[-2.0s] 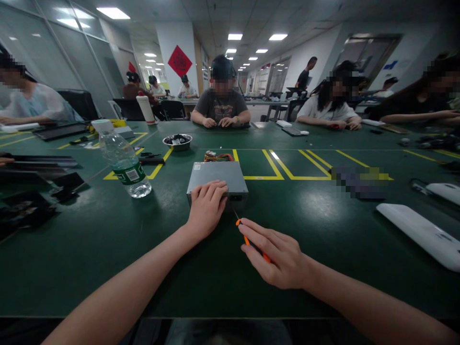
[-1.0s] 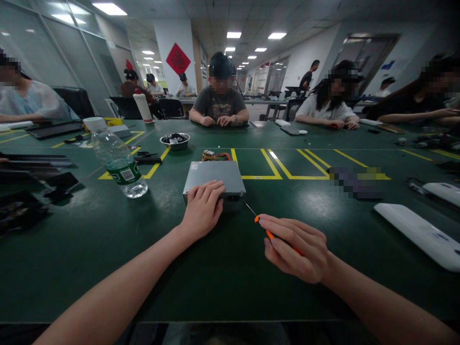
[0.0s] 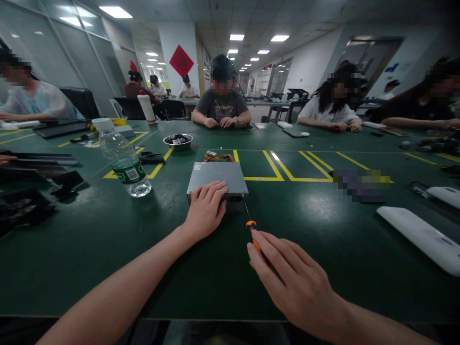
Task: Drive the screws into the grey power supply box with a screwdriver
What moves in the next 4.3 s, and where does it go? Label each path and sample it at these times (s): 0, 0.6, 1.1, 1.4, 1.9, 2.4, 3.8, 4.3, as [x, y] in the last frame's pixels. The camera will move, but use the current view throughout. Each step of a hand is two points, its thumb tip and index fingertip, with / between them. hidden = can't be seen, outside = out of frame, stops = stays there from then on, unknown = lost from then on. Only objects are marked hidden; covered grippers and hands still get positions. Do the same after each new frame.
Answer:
orange and black screwdriver: [254, 234] [256, 233] [259, 233] [263, 228] [267, 217] [269, 216] [267, 218] [264, 225]
left hand: [223, 202]/[229, 190] [223, 203]/[229, 190] [224, 203]/[229, 190] [223, 204]/[228, 190] [223, 203]/[228, 189] [222, 204]/[228, 189] [233, 218]/[246, 200] [234, 218]/[245, 199]
right hand: [262, 264]/[248, 250] [261, 257]/[253, 238] [265, 260]/[256, 242] [265, 247]/[264, 235] [273, 228]/[274, 220] [271, 227]/[273, 217] [274, 237]/[267, 225] [270, 247]/[263, 236]

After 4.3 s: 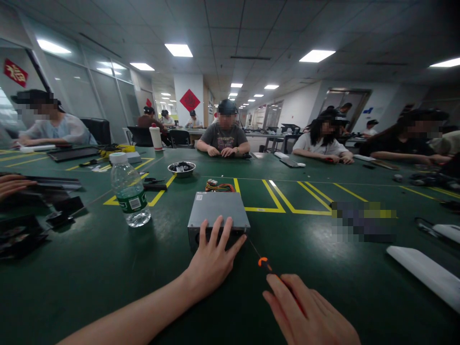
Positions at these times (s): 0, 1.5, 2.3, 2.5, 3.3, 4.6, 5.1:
orange and black screwdriver: [268, 269] [266, 281] [263, 285] [264, 285] [257, 287] [266, 297] [263, 293]
right hand: [276, 298]/[268, 283] [263, 305]/[270, 288] [261, 298]/[265, 285] [258, 295]/[263, 285] [258, 283]/[250, 280] [264, 284]/[255, 287] [262, 281]/[253, 287]

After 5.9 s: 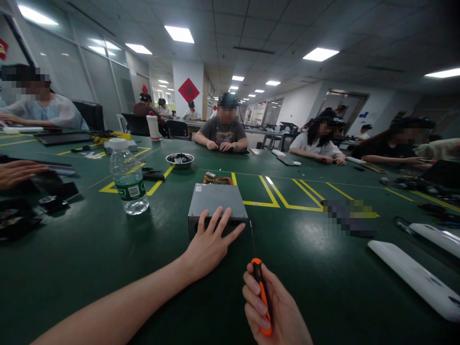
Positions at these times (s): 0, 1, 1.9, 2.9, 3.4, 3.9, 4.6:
orange and black screwdriver: [259, 274] [238, 274] stops
left hand: [228, 243]/[244, 225] [221, 246]/[234, 227] [219, 247]/[234, 228] [220, 242]/[228, 239] [221, 239]/[228, 234] [219, 233]/[227, 225] [217, 234]/[229, 225]
right hand: [258, 265]/[250, 269] [238, 263]/[231, 267] [236, 259]/[229, 265] [238, 261]/[235, 262] [239, 264]/[233, 264] [238, 263]/[232, 262] [242, 263]/[231, 259]

